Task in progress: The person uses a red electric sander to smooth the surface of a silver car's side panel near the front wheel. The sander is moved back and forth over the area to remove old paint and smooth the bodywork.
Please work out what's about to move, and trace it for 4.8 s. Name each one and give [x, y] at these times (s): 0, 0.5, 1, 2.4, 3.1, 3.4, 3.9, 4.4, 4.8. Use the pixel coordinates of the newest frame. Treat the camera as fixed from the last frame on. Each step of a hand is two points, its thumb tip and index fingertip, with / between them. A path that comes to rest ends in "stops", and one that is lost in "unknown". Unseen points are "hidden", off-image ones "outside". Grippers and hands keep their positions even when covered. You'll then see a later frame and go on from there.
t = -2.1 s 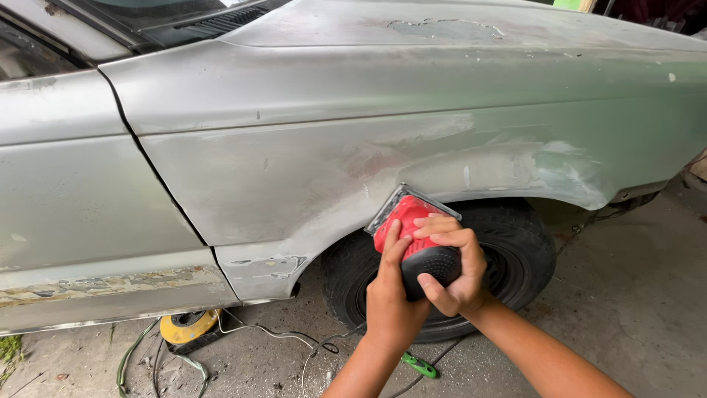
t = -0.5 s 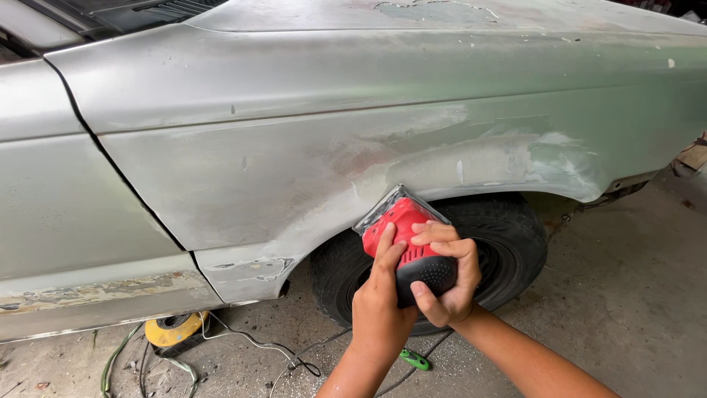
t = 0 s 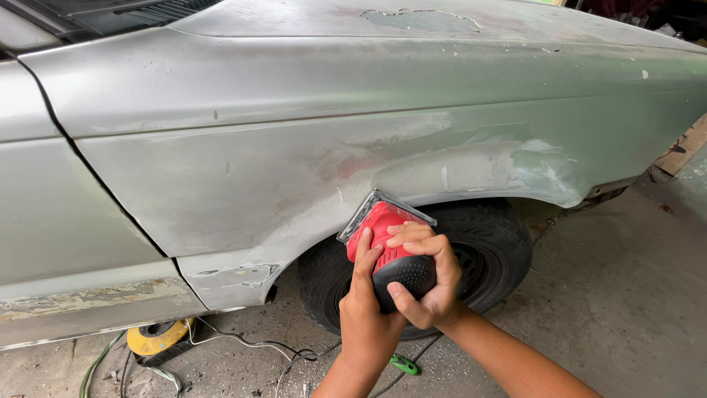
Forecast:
red and black electric sander: [392, 247] [378, 248] [380, 247] [382, 243] [385, 245] [384, 248] [378, 248] [381, 247] [357, 258]
left hand: [401, 289]/[379, 249] [384, 289]/[363, 248] [385, 287]/[365, 248] [385, 285]/[368, 232] [381, 288]/[378, 241] [380, 292]/[376, 243] [378, 291]/[372, 242] [381, 298]/[370, 238] [350, 301]/[336, 251]
right hand: [396, 284]/[407, 253] [377, 288]/[387, 254] [382, 286]/[390, 254] [380, 267]/[388, 237] [393, 279]/[404, 250] [385, 277]/[396, 249] [380, 279]/[391, 250] [380, 272]/[387, 242] [344, 287]/[348, 258]

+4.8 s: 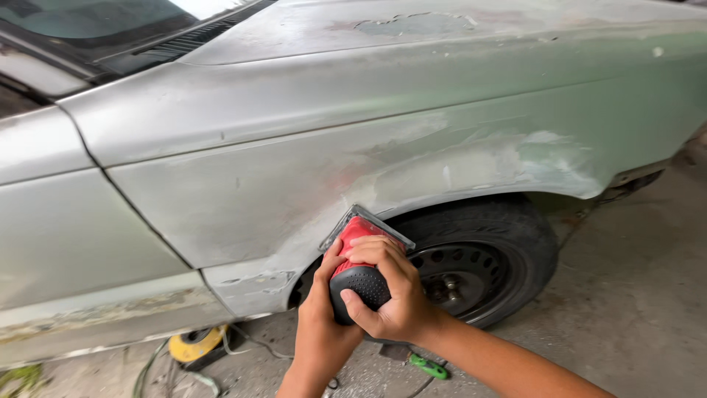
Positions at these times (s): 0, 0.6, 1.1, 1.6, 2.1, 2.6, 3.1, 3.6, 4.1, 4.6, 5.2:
red and black electric sander: [362, 261] [393, 249] [360, 250] [381, 246] [384, 230] [381, 242] [377, 249] [382, 247] [376, 246] [379, 247] [384, 245]
left hand: [360, 304]/[344, 255] [396, 298]/[385, 241] [353, 287]/[337, 246] [375, 287]/[369, 241] [361, 263]/[366, 233] [383, 282]/[376, 241] [383, 282]/[375, 244] [388, 282]/[378, 239] [380, 280]/[373, 243] [382, 281]/[375, 244] [385, 280]/[381, 242]
right hand: [347, 289]/[351, 262] [391, 271]/[390, 245] [342, 271]/[341, 249] [377, 263]/[377, 243] [374, 249]/[374, 231] [381, 262]/[381, 246] [383, 271]/[386, 252] [385, 267]/[387, 248] [378, 270]/[380, 253] [380, 269]/[382, 252] [388, 268]/[389, 251]

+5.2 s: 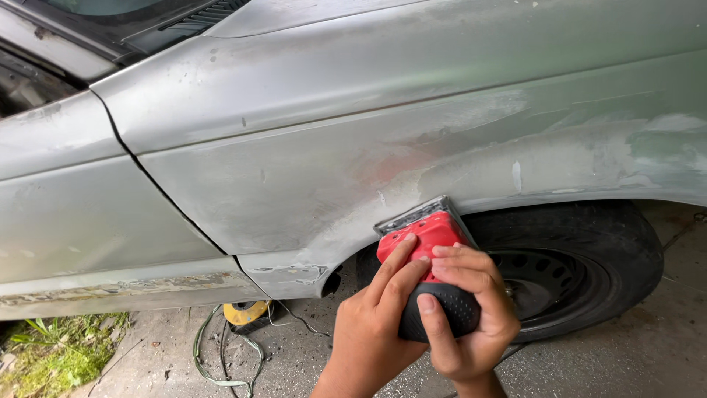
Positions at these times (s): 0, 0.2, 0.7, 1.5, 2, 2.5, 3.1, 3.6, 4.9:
red and black electric sander: [429, 263] [430, 267] [431, 266] [436, 259] [418, 260] [403, 262] [424, 272] [412, 260] [416, 255]
left hand: [427, 302]/[424, 258] [423, 304]/[421, 262] [420, 306]/[418, 261] [410, 293]/[413, 258] [386, 292]/[389, 256] [363, 292]/[367, 252] [413, 309]/[403, 249] [388, 291]/[393, 250] [400, 296]/[408, 252]
right hand: [430, 298]/[434, 274] [427, 298]/[429, 275] [425, 299]/[427, 276] [424, 296]/[429, 274] [398, 291]/[404, 269] [373, 282]/[380, 265] [420, 270]/[419, 257] [410, 282]/[409, 263] [413, 275]/[415, 256]

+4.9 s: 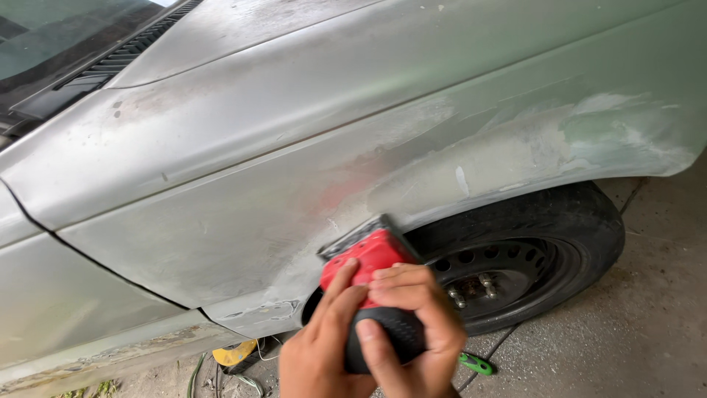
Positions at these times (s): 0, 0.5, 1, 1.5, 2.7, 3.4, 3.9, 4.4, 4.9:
red and black electric sander: [373, 290] [362, 287] [348, 294] [396, 280] [395, 284] [390, 282] [337, 300] [320, 302] [325, 299]
left hand: [367, 333]/[367, 284] [345, 323]/[353, 282] [343, 333]/[344, 289] [409, 328]/[398, 277] [412, 326]/[402, 280] [403, 319]/[387, 280] [339, 345]/[314, 306] [326, 349]/[295, 307] [358, 339]/[329, 293]
right hand: [367, 321]/[369, 297] [348, 320]/[352, 296] [336, 331]/[340, 306] [410, 320]/[411, 291] [417, 326]/[420, 293] [399, 322]/[406, 278] [409, 287]/[406, 219] [407, 290]/[395, 226] [310, 351]/[305, 321]

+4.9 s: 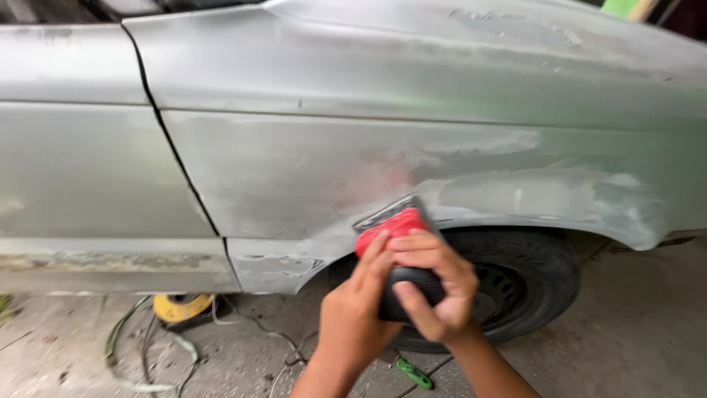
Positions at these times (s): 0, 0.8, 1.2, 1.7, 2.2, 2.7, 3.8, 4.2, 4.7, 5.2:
red and black electric sander: [400, 253] [407, 251] [395, 248] [397, 250] [394, 251] [405, 247] [422, 246] [358, 260] [362, 254] [392, 252]
left hand: [398, 300]/[395, 253] [401, 305]/[414, 239] [393, 301]/[401, 235] [401, 295]/[405, 240] [401, 293]/[403, 242] [407, 290]/[415, 238] [420, 276]/[437, 235] [364, 308]/[364, 258] [367, 298]/[370, 249] [401, 297]/[402, 235]
right hand: [400, 284]/[394, 262] [408, 264]/[415, 248] [402, 259]/[403, 245] [403, 265]/[407, 250] [401, 265]/[406, 250] [414, 263]/[418, 246] [446, 269]/[452, 246] [348, 279]/[354, 264] [359, 272]/[363, 257] [407, 262]/[413, 246]

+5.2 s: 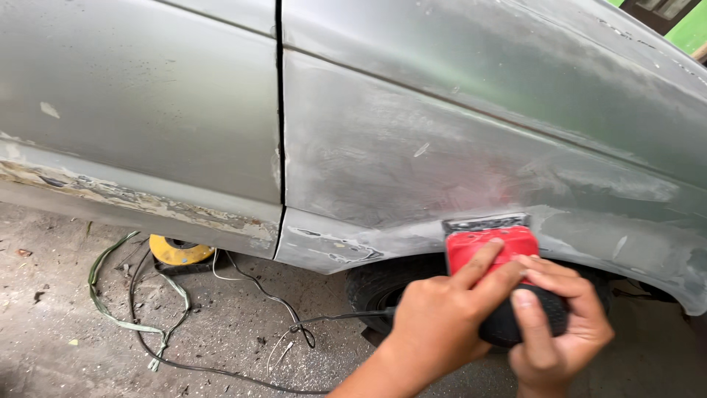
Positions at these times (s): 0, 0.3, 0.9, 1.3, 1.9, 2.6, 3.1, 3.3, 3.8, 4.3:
red and black electric sander: [500, 276] [419, 284] [513, 277] [409, 280] [530, 271] [450, 277] [523, 272] [462, 275] [492, 270] [464, 277]
left hand: [494, 324]/[521, 263] [400, 327]/[411, 280] [507, 314]/[529, 258] [391, 310]/[401, 269] [525, 312]/[554, 260] [435, 327]/[448, 257] [515, 314]/[540, 263] [447, 325]/[463, 270] [481, 322]/[505, 260] [454, 319]/[472, 262]
right hand: [524, 295]/[529, 277] [406, 306]/[412, 291] [538, 287]/[539, 272] [394, 296]/[400, 285] [570, 285]/[566, 270] [449, 292]/[453, 276] [558, 285]/[553, 278] [468, 299]/[465, 281] [518, 286]/[514, 276] [479, 288]/[475, 276]

